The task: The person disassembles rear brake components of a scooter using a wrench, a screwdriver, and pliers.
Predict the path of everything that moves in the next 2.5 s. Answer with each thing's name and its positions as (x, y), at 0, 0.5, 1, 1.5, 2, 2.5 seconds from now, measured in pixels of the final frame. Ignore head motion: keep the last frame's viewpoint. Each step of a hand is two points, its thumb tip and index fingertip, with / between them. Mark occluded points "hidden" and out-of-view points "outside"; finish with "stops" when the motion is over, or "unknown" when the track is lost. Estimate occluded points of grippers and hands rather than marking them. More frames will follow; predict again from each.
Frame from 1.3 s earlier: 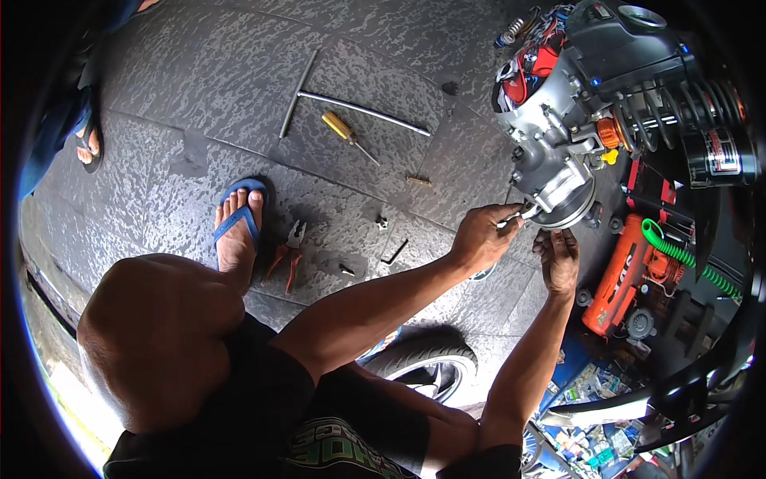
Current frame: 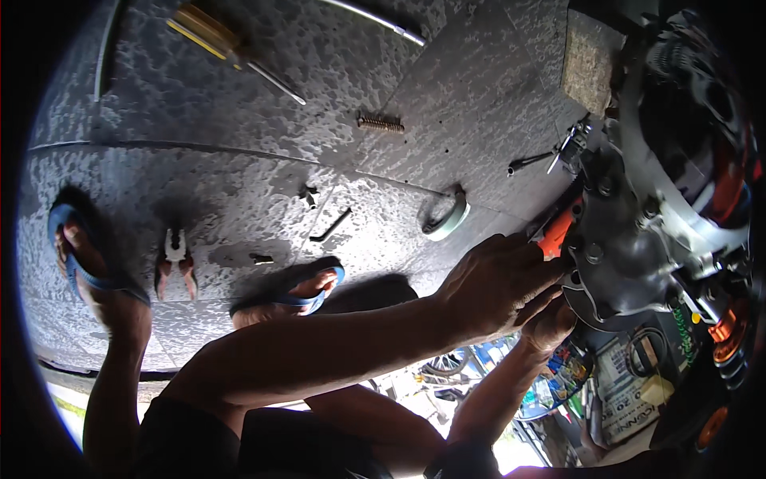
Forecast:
left hand: (555, 285)/(563, 262) (555, 300)/(565, 266) (546, 299)/(565, 263) (549, 300)/(567, 258) stops
right hand: (577, 307)/(576, 257) (580, 314)/(583, 279) (573, 314)/(579, 286) (558, 310)/(572, 291) (553, 304)/(564, 291) (551, 306)/(555, 295)

